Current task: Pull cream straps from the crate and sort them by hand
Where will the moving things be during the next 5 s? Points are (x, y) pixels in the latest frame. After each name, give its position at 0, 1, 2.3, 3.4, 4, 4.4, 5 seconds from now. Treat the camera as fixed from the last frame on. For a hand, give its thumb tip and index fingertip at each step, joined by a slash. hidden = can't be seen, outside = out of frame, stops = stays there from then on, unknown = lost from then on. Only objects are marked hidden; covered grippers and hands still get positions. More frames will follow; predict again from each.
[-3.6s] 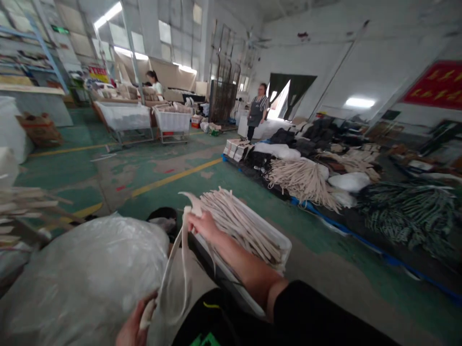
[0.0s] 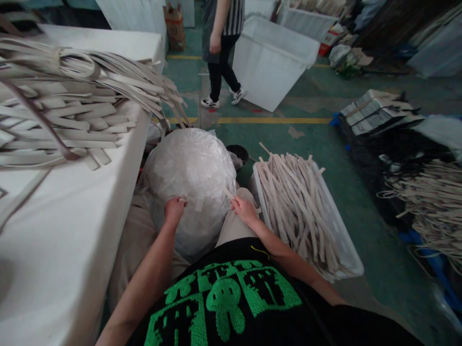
cream strap: (232, 199) (186, 183) (218, 127) (224, 102) (227, 204) (214, 191) (223, 212)
clear plastic sleeve: (185, 201) (185, 202) (204, 174) (203, 152) (209, 217) (208, 212) (192, 201)
left hand: (186, 196)/(185, 203) (200, 213)/(196, 210) unknown
right hand: (231, 201)/(231, 206) (170, 193)/(172, 199) (195, 112)/(197, 121) (204, 80)/(204, 90) (207, 198)/(211, 209) (200, 198)/(203, 200) (213, 212)/(217, 224)

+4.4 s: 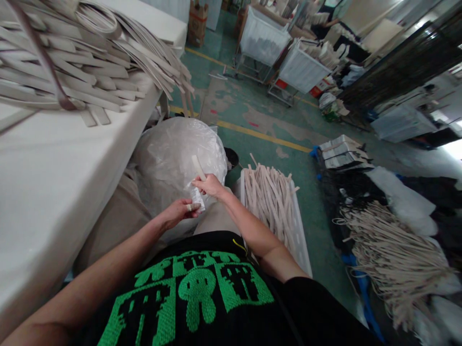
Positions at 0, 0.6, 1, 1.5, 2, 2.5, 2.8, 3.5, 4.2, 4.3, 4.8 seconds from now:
cream strap: (206, 181) (211, 201) (202, 212) (207, 202) (240, 196) (243, 199) (247, 200) (220, 195) (239, 199) (243, 199) (221, 200)
clear plastic sleeve: (196, 198) (183, 185) (183, 185) (176, 181) (178, 164) (187, 176) (188, 180) (193, 191) (194, 184) (196, 186) (207, 193)
left hand: (203, 206)/(201, 208) (191, 189)/(189, 192) (192, 187)/(190, 190) (192, 184)/(189, 190) (204, 176)/(201, 182) (216, 193)/(214, 194) (208, 190)/(202, 187) (228, 200)/(219, 196) (209, 189)/(203, 186) (213, 193)/(208, 189) (216, 202)/(220, 201)
right hand: (192, 184)/(194, 186) (201, 199)/(202, 211) (193, 215)/(197, 229) (204, 205)/(201, 204) (242, 199)/(236, 177) (254, 196)/(247, 172) (257, 200)/(252, 175) (241, 203)/(233, 181) (276, 253)/(267, 216) (267, 223)/(256, 211) (237, 210)/(224, 207)

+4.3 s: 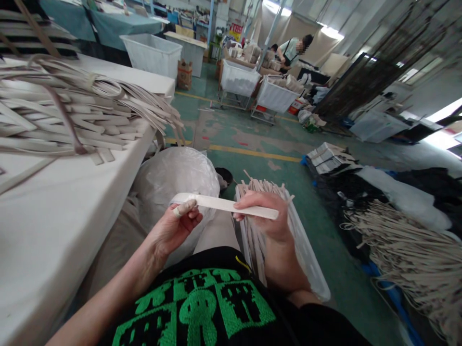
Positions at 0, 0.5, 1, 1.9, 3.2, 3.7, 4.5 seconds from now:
cream strap: (220, 204) (204, 207) (197, 232) (208, 243) (188, 228) (190, 227) (257, 174)
clear plastic sleeve: (184, 199) (192, 203) (184, 222) (208, 243) (188, 228) (190, 227) (257, 174)
left hand: (197, 202)/(195, 202) (201, 210)/(206, 210) (149, 181)/(155, 178) (198, 215)/(196, 223) (194, 206)/(195, 208) (197, 213)/(196, 219) (196, 214)/(197, 212)
right hand: (237, 217)/(228, 209) (215, 211)/(206, 212) (245, 219)/(238, 228) (196, 204)/(188, 210) (182, 208)/(187, 219) (193, 201)/(199, 208) (312, 162)/(299, 168)

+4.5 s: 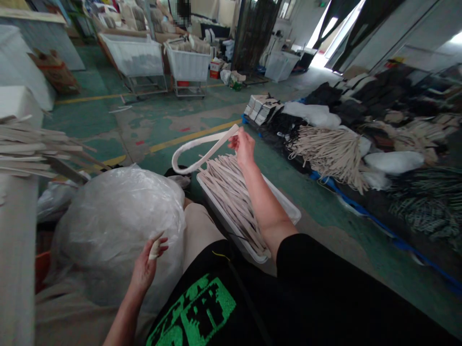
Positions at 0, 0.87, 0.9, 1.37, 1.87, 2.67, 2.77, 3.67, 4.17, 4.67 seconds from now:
left hand: (157, 242)/(163, 234) (177, 258)/(180, 251) (177, 259)/(180, 251) (168, 248)/(167, 237) outside outside unknown

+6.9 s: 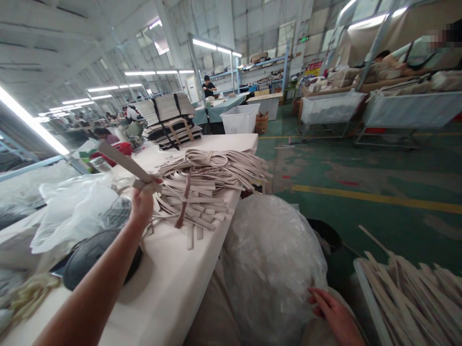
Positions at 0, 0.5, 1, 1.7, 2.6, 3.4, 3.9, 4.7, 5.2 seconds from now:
bunch of cream straps: hidden (218, 269) (236, 260) (307, 322) (306, 329) (324, 319) (326, 312) (294, 289) (297, 290)
clear plastic sleeve: hidden hidden hidden hidden hidden hidden (257, 284) (266, 284) (276, 298)
right hand: (313, 292)/(307, 290) (222, 246)/(209, 271) (242, 288)/(247, 287) outside (296, 317)/(297, 345) (306, 304)/(304, 314) (309, 300)/(303, 307) (284, 304)/(293, 307) (282, 301)/(289, 312)

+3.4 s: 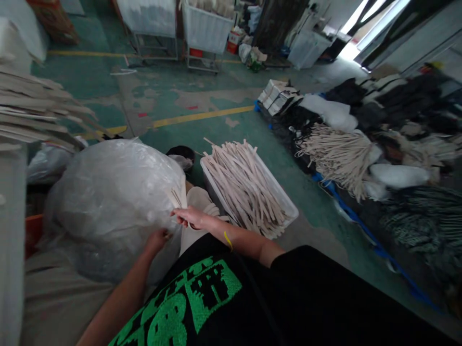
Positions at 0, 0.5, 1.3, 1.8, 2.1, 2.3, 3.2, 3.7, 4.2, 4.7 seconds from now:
bunch of cream straps: (182, 209) (179, 205) (138, 216) (142, 214) (147, 214) (134, 218) (149, 221) (162, 239) (167, 237) (165, 232)
clear plastic sleeve: hidden (124, 235) (120, 232) (126, 236) (128, 234) (132, 238) (88, 238) (86, 239) (82, 241) (56, 247)
left hand: (172, 235)/(170, 237) (119, 235)/(124, 236) (117, 232)/(117, 235) (115, 233)/(137, 232) (126, 236)/(132, 231) (148, 241)/(145, 236) (98, 230)/(102, 236) (80, 231)/(90, 234) (100, 230)/(102, 231) (111, 232)/(115, 229)
right hand: (170, 211)/(171, 217) (167, 208)/(165, 215) (132, 235)/(144, 227) (130, 234)/(142, 234) (132, 227)/(144, 236) (116, 235)/(141, 229) (139, 227)/(147, 228) (160, 251)/(169, 247) (161, 248)/(171, 244) (156, 241)/(166, 237)

